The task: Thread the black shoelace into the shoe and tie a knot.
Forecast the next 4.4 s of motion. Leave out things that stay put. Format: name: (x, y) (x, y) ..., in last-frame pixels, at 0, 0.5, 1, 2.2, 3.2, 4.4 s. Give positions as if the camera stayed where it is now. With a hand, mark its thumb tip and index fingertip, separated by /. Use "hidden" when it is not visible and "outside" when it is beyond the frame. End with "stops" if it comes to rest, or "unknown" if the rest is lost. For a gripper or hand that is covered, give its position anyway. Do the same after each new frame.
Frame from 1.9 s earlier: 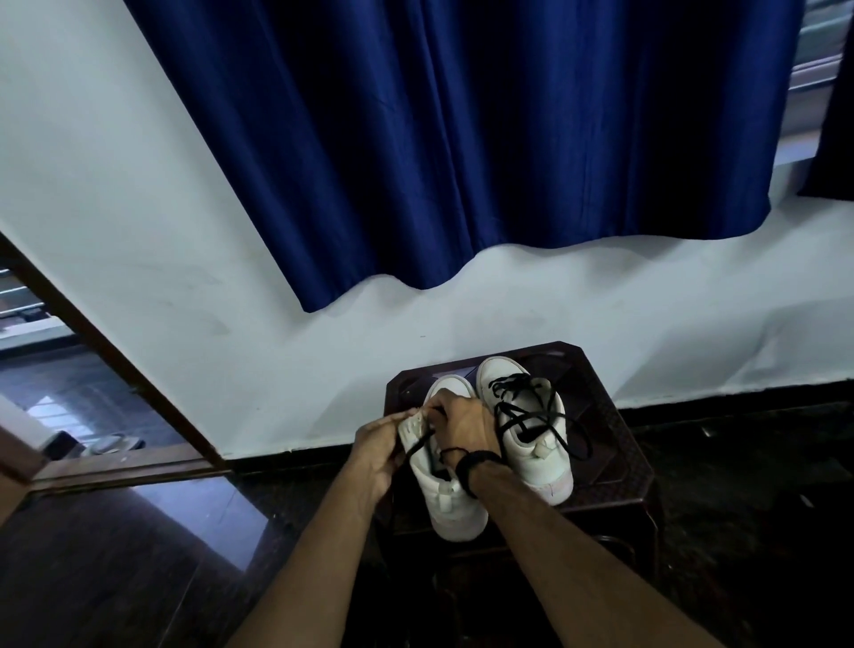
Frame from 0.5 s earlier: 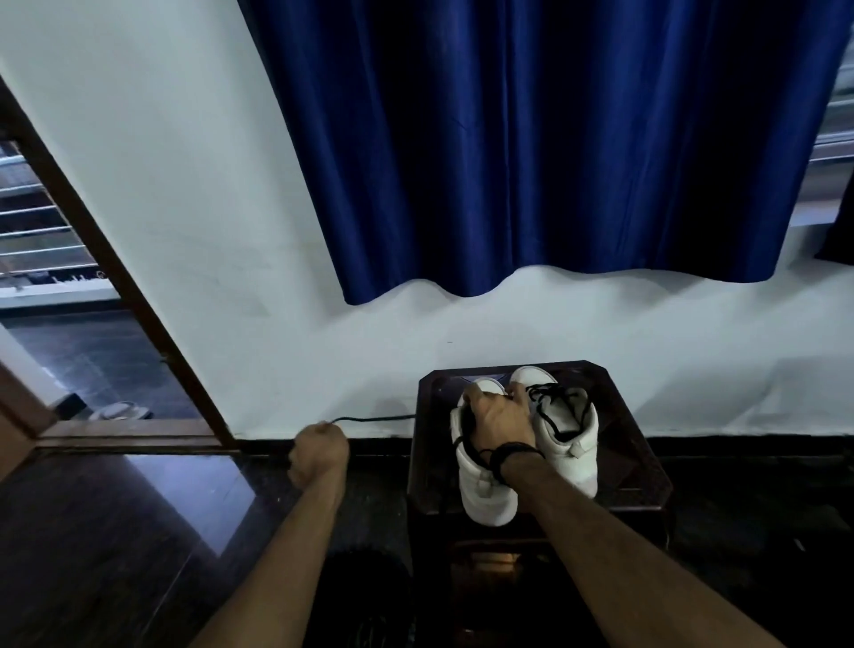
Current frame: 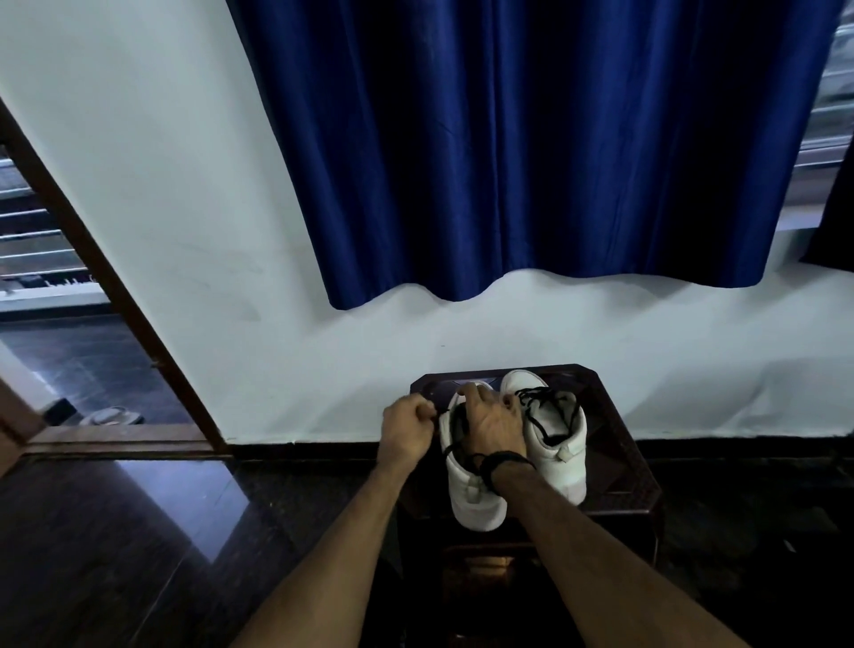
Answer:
white sneaker: (472, 476) (469, 470) (476, 468) (475, 457) (471, 464) (482, 454)
black shoelace: (447, 425) (458, 432) (460, 423) (477, 405) (462, 410) (483, 405)
left hand: (419, 418)/(433, 416) (401, 408)/(391, 396) (441, 400)/(433, 419) (447, 406)/(425, 435) (467, 336)/(477, 365) (466, 410)/(468, 415)
right hand: (465, 420)/(465, 395) (474, 415)/(479, 400) (465, 427)/(477, 409) (490, 368)/(492, 379) (459, 346)/(471, 363) (513, 412)/(511, 408)

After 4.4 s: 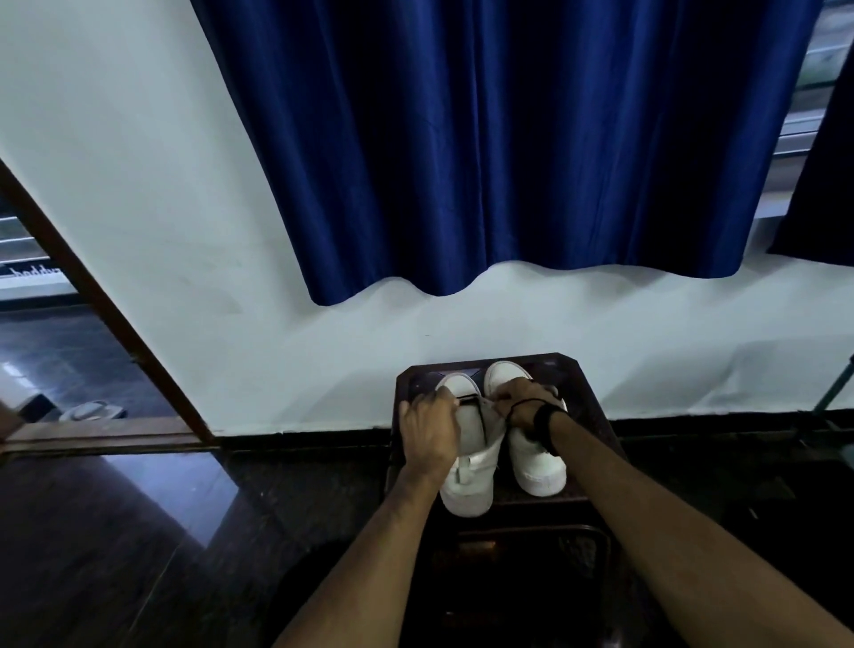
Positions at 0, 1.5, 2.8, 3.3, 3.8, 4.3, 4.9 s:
left hand: (451, 405)/(453, 410) (458, 431)/(457, 431) (470, 428)/(473, 426) (473, 412)/(466, 417) (474, 403)/(470, 410) (475, 426)/(471, 413) (478, 428)/(438, 397)
right hand: (497, 405)/(495, 400) (479, 402)/(491, 411) (493, 420)/(486, 411) (477, 406)/(476, 408) (504, 413)/(486, 410) (503, 390)/(498, 392) (519, 395)/(527, 383)

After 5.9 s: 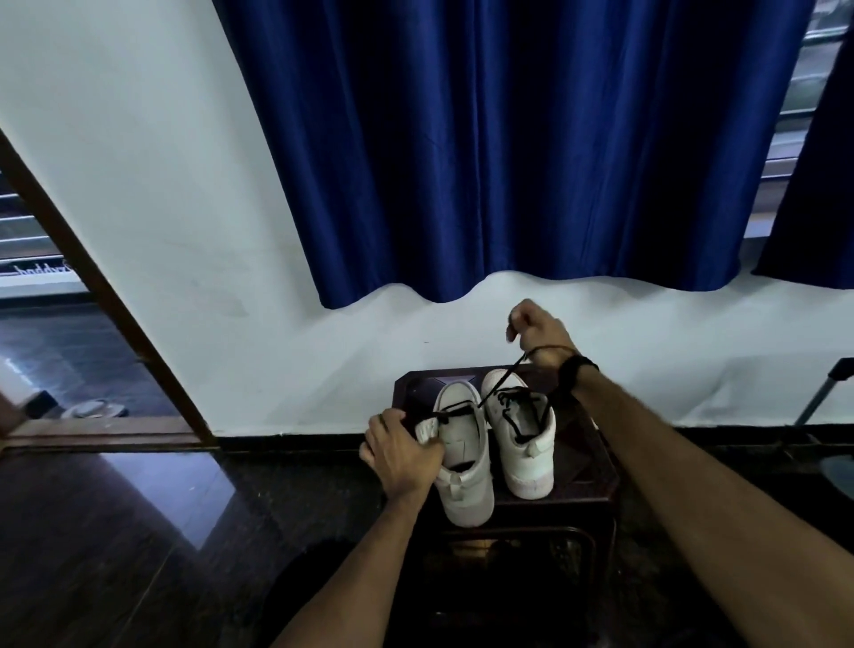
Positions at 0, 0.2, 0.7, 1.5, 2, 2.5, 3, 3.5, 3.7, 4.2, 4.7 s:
white sneaker: (460, 454) (462, 453) (463, 454) (465, 454) (466, 453) (456, 421) (454, 422) (461, 465) (461, 465) (461, 465) (460, 452)
black shoelace: (480, 402) (477, 406) (497, 377) (487, 400) (466, 409) (452, 388) (454, 391) (490, 342) (490, 356) (467, 399) (450, 405)
left hand: (434, 442)/(408, 421) (435, 442)/(418, 429) (440, 446)/(399, 419) (446, 433)/(438, 414) (441, 432)/(436, 424) (431, 411)/(426, 411) (428, 410)/(424, 411) (464, 343)/(489, 367) (499, 353)/(521, 382) (454, 386)/(450, 401) (439, 420)/(427, 416)
right hand: (519, 322)/(513, 327) (510, 395)/(511, 376) (535, 308)/(535, 316) (515, 362)/(515, 373) (511, 390)/(521, 358) (488, 406)/(491, 424) (491, 396)/(502, 416) (482, 308)/(471, 308) (504, 296)/(494, 292) (537, 390)/(552, 349) (465, 375)/(458, 384)

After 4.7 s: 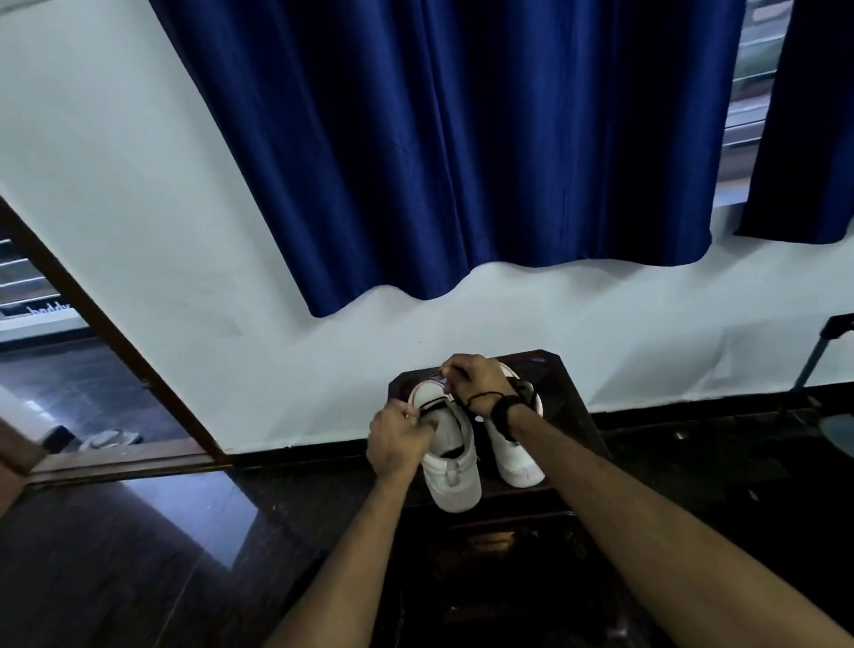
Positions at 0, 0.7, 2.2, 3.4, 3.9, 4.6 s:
black shoelace: (436, 402) (433, 405) (420, 413) (399, 434) (410, 422) (411, 421)
left hand: (427, 417)/(416, 415) (409, 439)/(417, 423) (390, 430)/(388, 421) (375, 469)/(372, 481) (381, 457)/(387, 461) (390, 453)/(398, 456)
right hand: (448, 371)/(443, 380) (452, 391)/(449, 390) (442, 405)/(442, 407) (460, 425)/(456, 404) (464, 428)/(461, 409) (464, 426)/(463, 407)

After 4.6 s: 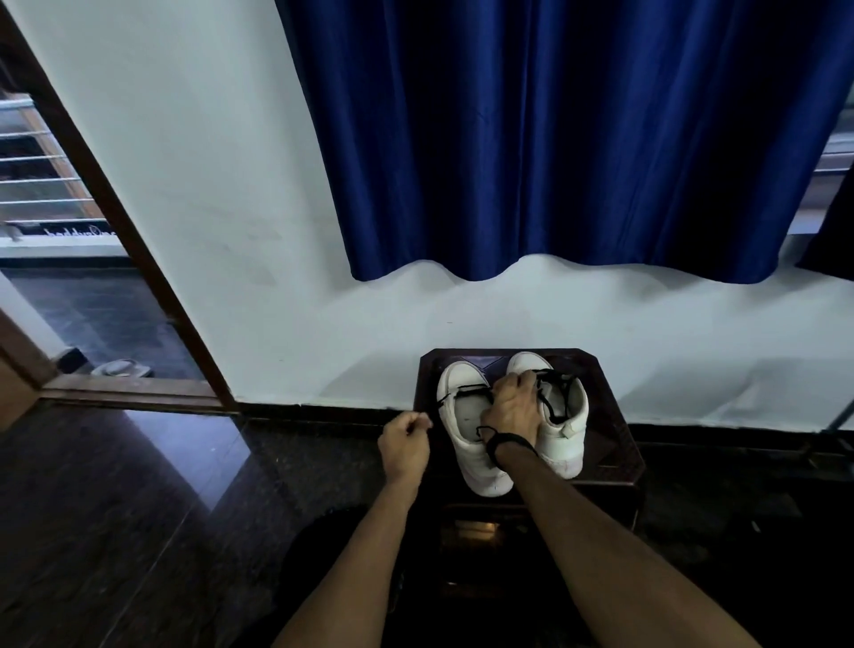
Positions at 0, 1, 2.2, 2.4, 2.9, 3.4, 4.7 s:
white sneaker: (472, 429) (473, 429) (486, 443) (486, 443) (484, 435) stops
black shoelace: (450, 395) (450, 388) (482, 350) (476, 382) (480, 380) (481, 385) (483, 387)
left hand: (425, 423)/(432, 427) (415, 373)/(417, 377) (446, 339)/(451, 364) (488, 340)/(497, 342) (461, 362)/(468, 373) (469, 376)/(464, 381) (473, 391)/(473, 393)
right hand: (503, 409)/(503, 390) (499, 405)/(493, 385) (527, 352)/(521, 364) (497, 358)/(500, 363) (494, 390)/(504, 391) (493, 389)/(497, 393) (492, 388)/(492, 396)

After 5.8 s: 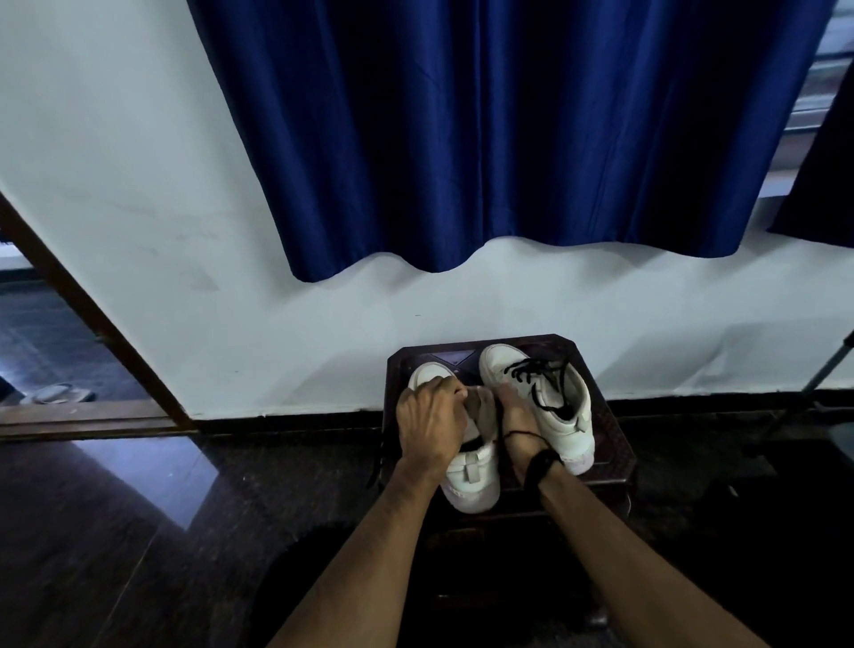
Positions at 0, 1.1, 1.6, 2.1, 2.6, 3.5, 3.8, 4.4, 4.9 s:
white sneaker: (464, 441) (457, 442) (473, 445) (473, 446) (475, 446) (476, 445) (476, 445) (472, 449) (473, 470)
black shoelace: (466, 391) (468, 378) (504, 388) (504, 397) (470, 397) (497, 397) (493, 400) (467, 400) (403, 385)
left hand: (458, 398)/(456, 401) (431, 410)/(429, 384) (470, 419)/(432, 375) (455, 412)/(413, 400) (451, 410)/(436, 405) (443, 418)/(436, 403) (444, 416)/(438, 403) (444, 411)/(429, 426) (414, 353)/(421, 375)
right hand: (489, 381)/(471, 394) (497, 341)/(494, 347) (549, 331)/(550, 337) (612, 272)/(615, 293) (515, 404)/(510, 382) (529, 387)/(528, 386) (527, 392)/(528, 394) (520, 428)/(504, 407) (440, 398)/(444, 418)

